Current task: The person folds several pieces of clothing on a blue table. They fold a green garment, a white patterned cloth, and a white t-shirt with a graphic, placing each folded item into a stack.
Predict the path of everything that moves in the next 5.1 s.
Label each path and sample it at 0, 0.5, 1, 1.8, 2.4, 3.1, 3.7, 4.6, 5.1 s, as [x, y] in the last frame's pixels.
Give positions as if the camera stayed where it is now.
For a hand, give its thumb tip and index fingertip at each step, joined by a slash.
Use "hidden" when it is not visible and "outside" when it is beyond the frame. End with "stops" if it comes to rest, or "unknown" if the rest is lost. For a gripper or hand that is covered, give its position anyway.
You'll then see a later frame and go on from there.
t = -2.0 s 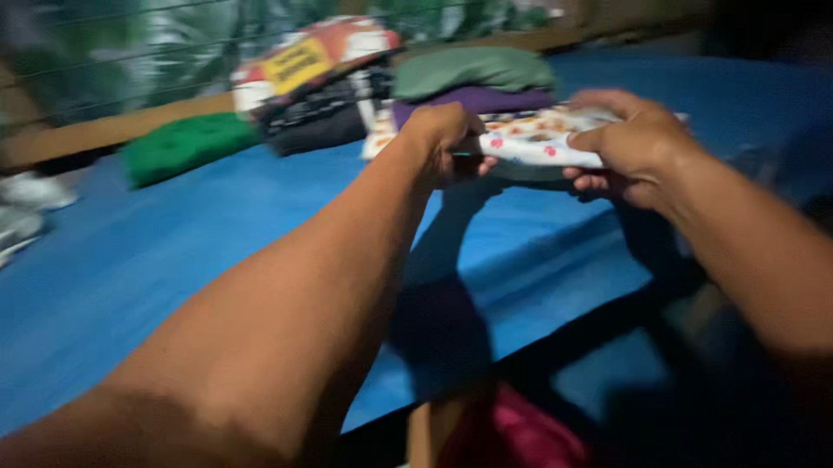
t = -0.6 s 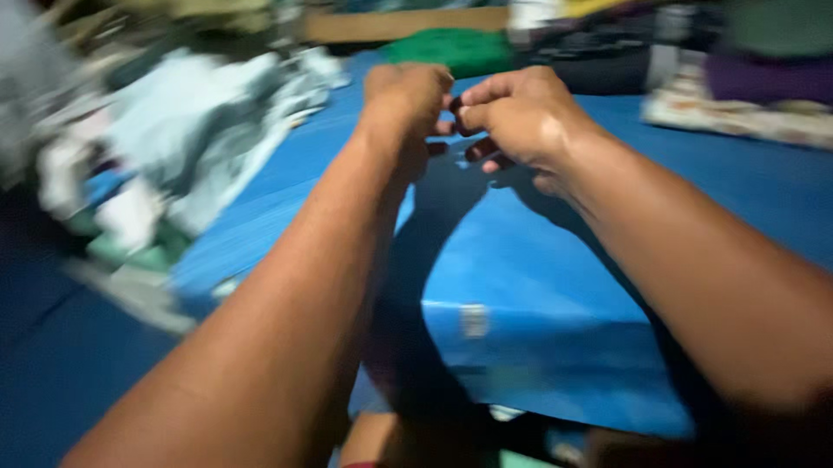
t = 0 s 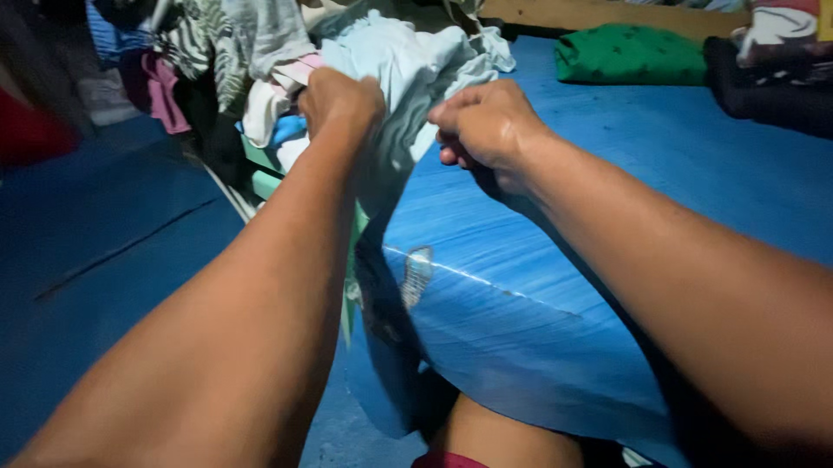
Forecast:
pale blue airplane t-shirt: [397, 85] [443, 32] [637, 44] [687, 63] [473, 46] [708, 106] [672, 178] [802, 315] outside
pastel printed baby garment: hidden hidden [629, 114] [601, 123] [538, 153] [588, 166] [509, 152] [522, 117] [725, 274]
left hand: [376, 80]/[347, 88] outside [570, 69]/[534, 68] [529, 98]/[493, 96] [476, 73]/[464, 72] [588, 128]/[551, 78] [529, 139]/[508, 110] [513, 113]/[498, 65] outside
right hand: [435, 116]/[433, 122] [543, 54]/[520, 52] [721, 33]/[691, 27] [800, 35]/[751, 44] [498, 60]/[514, 23] outside/[813, 12] [674, 215]/[702, 185] outside outside

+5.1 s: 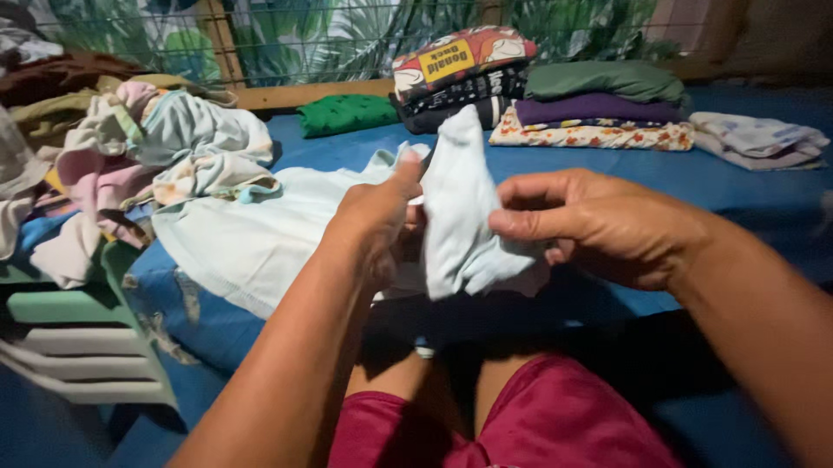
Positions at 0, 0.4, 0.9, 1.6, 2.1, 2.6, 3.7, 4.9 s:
pale blue airplane t-shirt: [436, 221] [464, 238] [499, 264] [438, 284] [433, 301] [441, 289] [466, 273] [449, 279]
left hand: [419, 166]/[432, 199] [462, 200]/[468, 189] [509, 175]/[505, 178] [437, 162]/[442, 184] [441, 162]/[423, 163] [446, 137]/[460, 154] [422, 139]/[432, 155] [386, 142]/[411, 149]
right hand: [498, 209]/[474, 218] [530, 165]/[514, 208] [538, 140]/[514, 155] [504, 181]/[514, 178] [532, 157]/[519, 163] [499, 156]/[492, 140] [548, 91]/[514, 110] [506, 120]/[491, 121]

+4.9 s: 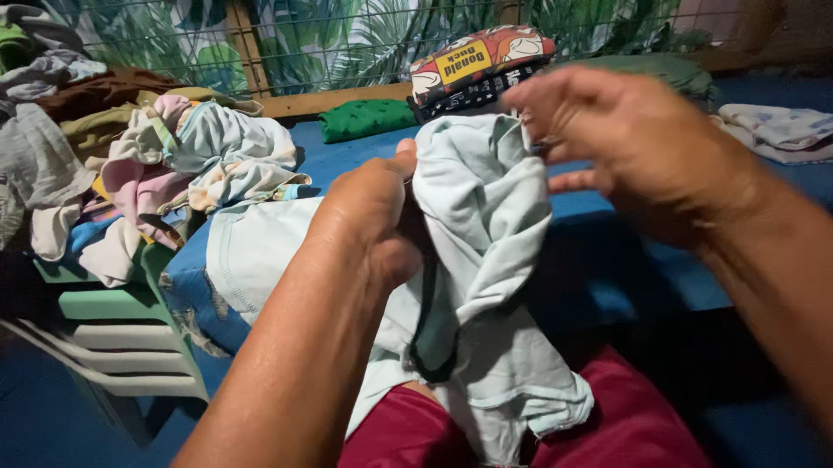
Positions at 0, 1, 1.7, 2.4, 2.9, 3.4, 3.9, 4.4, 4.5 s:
pale blue airplane t-shirt: [475, 273] [466, 267] [496, 241] [476, 260] [466, 268] [569, 262] [578, 254] [520, 291] [513, 285]
left hand: [415, 138]/[439, 145] [399, 105]/[439, 123] [412, 126]/[445, 136] [389, 117]/[421, 117] [413, 101]/[453, 117] [475, 146]/[474, 161] [477, 175]/[458, 181] [433, 113]/[466, 129] [428, 115]/[462, 139]
right hand: [533, 114]/[519, 115] [518, 150]/[509, 192] [616, 85]/[578, 99] [539, 129]/[534, 127] [540, 166]/[537, 135] [602, 112]/[606, 118] [578, 74]/[558, 106] [513, 135]/[505, 167] [521, 135]/[505, 174]

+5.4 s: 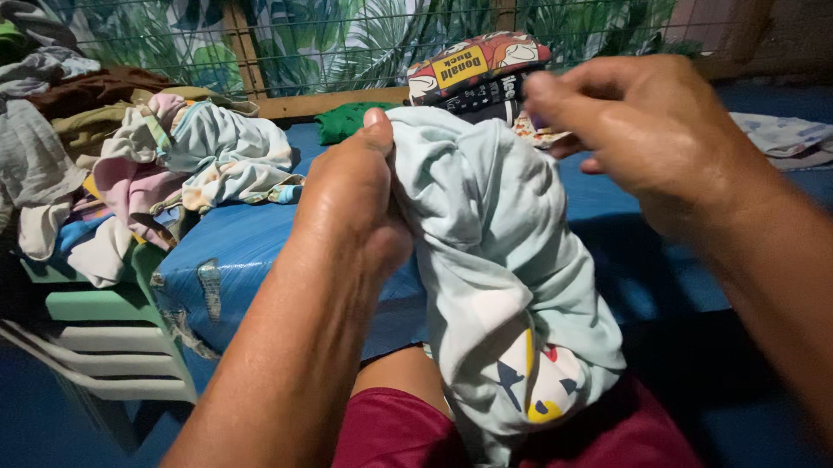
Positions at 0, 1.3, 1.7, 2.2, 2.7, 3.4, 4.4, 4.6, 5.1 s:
pale blue airplane t-shirt: [508, 273] [519, 273] [509, 282] [518, 265] [547, 284] [474, 264] [495, 236] [495, 250] [481, 264]
left hand: [377, 114]/[420, 118] [406, 139]/[431, 121] [376, 129]/[408, 145] [421, 148]/[461, 158] [409, 114]/[355, 146] [365, 108]/[409, 114] [385, 113]/[409, 130] [335, 122]/[357, 118] [336, 96]/[381, 116]
right hand: [534, 114]/[534, 123] [540, 132]/[519, 144] [545, 142]/[526, 151] [560, 117]/[545, 131] [607, 60]/[565, 78] [561, 120]/[562, 121] [599, 53]/[550, 75] [588, 114]/[576, 121] [529, 107]/[511, 128]

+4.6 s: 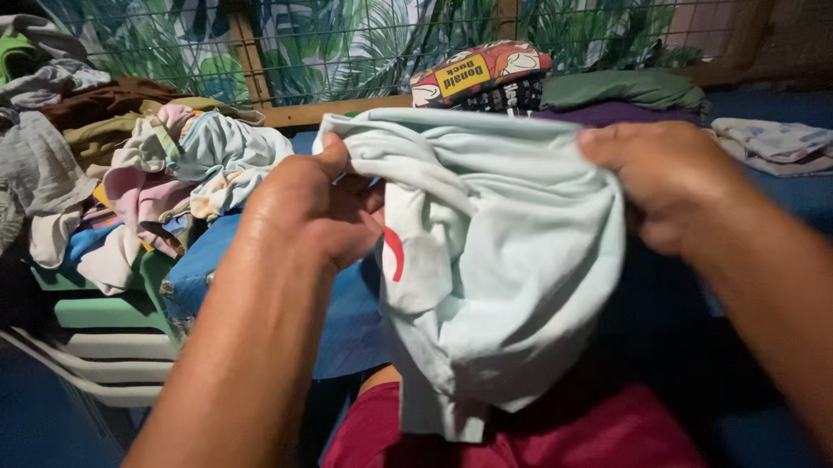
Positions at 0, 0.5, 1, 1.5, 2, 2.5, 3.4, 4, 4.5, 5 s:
pale blue airplane t-shirt: [495, 260] [481, 273] [499, 254] [475, 277] [462, 283] [453, 251] [537, 237] [564, 229] [530, 271] [513, 286]
left hand: [338, 137]/[359, 133] [340, 112]/[382, 131] [386, 138]/[359, 152] [365, 86]/[415, 93] [346, 86]/[393, 91] [306, 121]/[335, 129] [460, 165]/[473, 142] [509, 276]/[503, 273] [491, 95]/[492, 117] [430, 49]/[457, 99]
right hand: [583, 127]/[571, 134] [525, 122]/[508, 142] [614, 42]/[571, 60] [538, 115]/[536, 138] [482, 211]/[476, 210] [571, 73]/[528, 87] [554, 58]/[534, 58] [583, 33]/[549, 39] [519, 127]/[500, 108] [526, 98]/[518, 93]

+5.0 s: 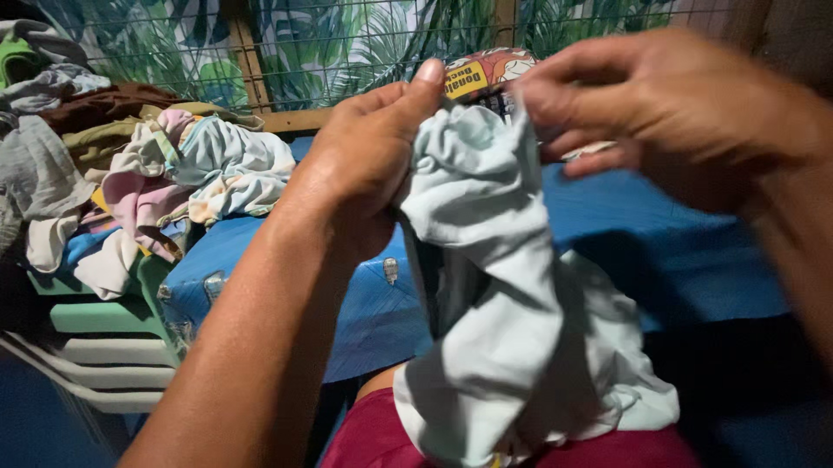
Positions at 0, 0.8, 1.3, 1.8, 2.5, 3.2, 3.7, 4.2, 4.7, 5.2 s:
pale blue airplane t-shirt: [514, 292] [518, 289] [583, 253] [473, 224] [471, 279] [471, 313] [464, 279] [466, 268] [483, 281] [490, 293]
left hand: [432, 60]/[459, 108] [446, 41]/[461, 114] [444, 316]/[423, 301] [314, 45]/[295, 35] [377, 234]/[361, 231] [311, 196]/[324, 185] [278, 138]/[267, 142] [394, 195]/[365, 192] [361, 209]/[336, 209] [347, 194]/[309, 209]
right hand: [527, 108]/[518, 103] [502, 128]/[490, 141] [619, 57]/[594, 71] [546, 144]/[545, 155] [566, 228]/[580, 224] [535, 189]/[533, 180] [574, 106]/[568, 121] [498, 192]/[492, 179] [551, 198]/[575, 200] [602, 166]/[610, 176]

